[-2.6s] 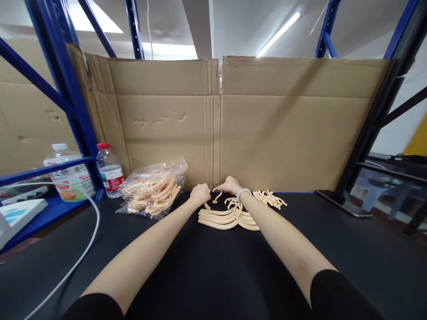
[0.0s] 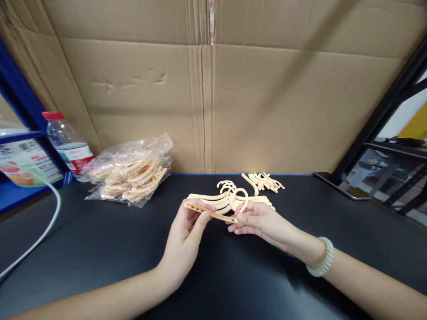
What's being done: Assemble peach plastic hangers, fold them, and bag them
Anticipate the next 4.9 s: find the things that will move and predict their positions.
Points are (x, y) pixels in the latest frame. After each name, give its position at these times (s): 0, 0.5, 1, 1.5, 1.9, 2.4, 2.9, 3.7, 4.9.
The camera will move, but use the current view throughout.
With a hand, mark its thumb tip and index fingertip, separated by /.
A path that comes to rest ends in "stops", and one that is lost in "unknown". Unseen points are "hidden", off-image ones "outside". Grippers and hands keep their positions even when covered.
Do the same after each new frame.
peach hanger arm: (210, 212) (212, 214) (212, 216) (212, 219) (213, 220) (207, 212) (205, 209) stops
peach hanger hook: (245, 196) (245, 196) (246, 198) (247, 197) (245, 198) (240, 204) (228, 201) stops
peach hanger arm: (252, 182) (252, 182) (252, 182) (252, 182) (252, 182) (252, 182) (252, 182) (256, 177) (235, 193)
left hand: (210, 211)/(210, 211) (213, 212)/(212, 212) (213, 214)/(211, 214) (212, 208)/(211, 208) (212, 207)/(209, 207) (231, 228)/(220, 214) (229, 223)/(219, 215) (229, 222)/(218, 214) (229, 226)/(218, 214)
right hand: (234, 215)/(237, 218) (234, 213)/(238, 217) (232, 220)/(240, 220) (232, 215)/(236, 219) (232, 216)/(237, 221) (234, 212)/(233, 217) (258, 183)/(252, 184) (261, 181)/(255, 186) (243, 201)/(237, 200)

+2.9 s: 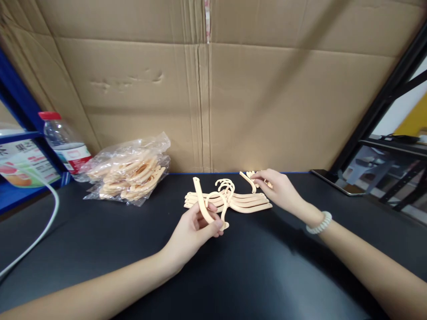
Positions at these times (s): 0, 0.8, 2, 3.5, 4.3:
peach hanger hook: (225, 198) (222, 198) (223, 197) hidden (220, 213)
peach hanger arm: (249, 180) (254, 174) (233, 190) (234, 198) (230, 199)
left hand: (227, 220)/(217, 212) (227, 218)/(216, 211) (227, 222)/(216, 211) (226, 228)/(218, 217) (226, 226)/(212, 222)
right hand: (255, 180)/(250, 181) (259, 179)/(252, 183) (240, 198)/(234, 197) (230, 214)/(226, 213) (226, 224)/(229, 222)

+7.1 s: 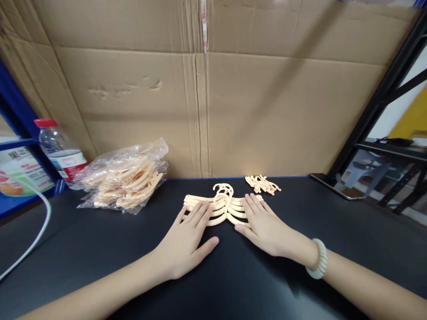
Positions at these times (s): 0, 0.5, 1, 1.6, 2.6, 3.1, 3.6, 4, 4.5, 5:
peach hanger arm: (209, 223) (208, 208) (211, 206) (207, 206) stops
peach hanger hook: (228, 194) (221, 184) (225, 183) stops
peach hanger arm: (240, 222) (234, 205) (237, 203) (247, 203) stops
stack of peach hangers: (225, 204) (220, 194) (223, 193) stops
left hand: (218, 239)/(215, 208) (215, 222)/(211, 196) (215, 226)/(215, 200) (210, 229)/(219, 231) stops
right hand: (235, 225)/(242, 200) (235, 205)/(232, 191) (240, 204)/(237, 190) (234, 224)/(228, 224) (235, 228)/(228, 226) (235, 229)/(229, 227) (235, 228)/(229, 227) (235, 229)/(228, 227) (237, 230)/(228, 227) (242, 234)/(233, 226)

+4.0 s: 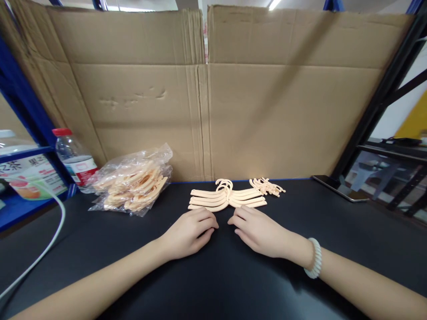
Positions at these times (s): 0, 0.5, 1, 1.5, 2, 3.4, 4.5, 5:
peach hanger hook: (227, 187) (227, 187) (227, 187) (227, 187) (227, 187) (229, 182) (215, 176) (216, 184)
peach hanger arm: (249, 205) (249, 205) (249, 205) (249, 205) (249, 205) (245, 220) (241, 201) (242, 204)
small curved peach hanger extension: hidden hidden hidden hidden hidden (271, 167) (272, 179) (266, 183)
left hand: (212, 229)/(219, 231) (212, 229)/(219, 231) (212, 228)/(220, 230) (210, 224)/(218, 226) (206, 219)/(214, 212) (207, 216)/(207, 220) (205, 210)/(208, 205) (206, 211)/(210, 207)
right hand: (237, 230)/(231, 228) (240, 232)/(231, 228) (244, 235)/(235, 228) (257, 201)/(251, 205) (287, 186)/(283, 187) (275, 177)/(279, 181) (262, 193)/(258, 193) (261, 198)/(261, 199)

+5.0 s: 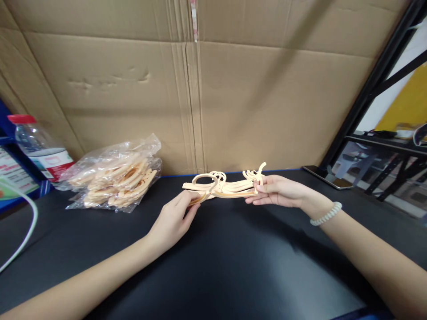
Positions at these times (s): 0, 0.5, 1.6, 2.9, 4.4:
peach hanger arm: (198, 199) (198, 200) (197, 198) (193, 199) (196, 230)
peach hanger hook: (208, 176) (210, 185) (207, 163) (207, 163) (217, 203)
peach hanger arm: (236, 196) (234, 197) (234, 193) (235, 193) (245, 223)
small curved peach hanger extension: (260, 174) (257, 174) (258, 170) (266, 181) (282, 217)
left hand: (198, 204)/(202, 200) (198, 205)/(201, 202) (197, 204)/(201, 199) (192, 202)/(196, 200) (177, 233)/(179, 230)
right hand: (254, 189)/(254, 190) (252, 189)/(258, 189) (248, 189)/(256, 185) (270, 183)/(265, 179) (285, 214)/(287, 212)

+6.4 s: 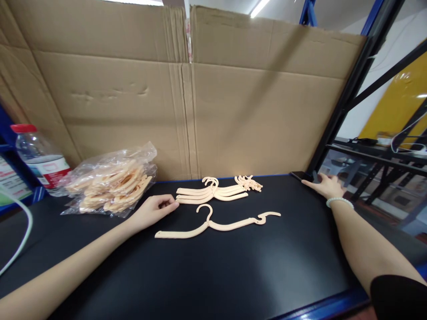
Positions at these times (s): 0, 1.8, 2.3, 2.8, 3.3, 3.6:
left hand: (180, 204)/(172, 213) (181, 205)/(183, 203) stops
right hand: (307, 176)/(319, 173) (311, 184)/(323, 182) (315, 186)/(323, 171) (314, 186)/(324, 172) unknown

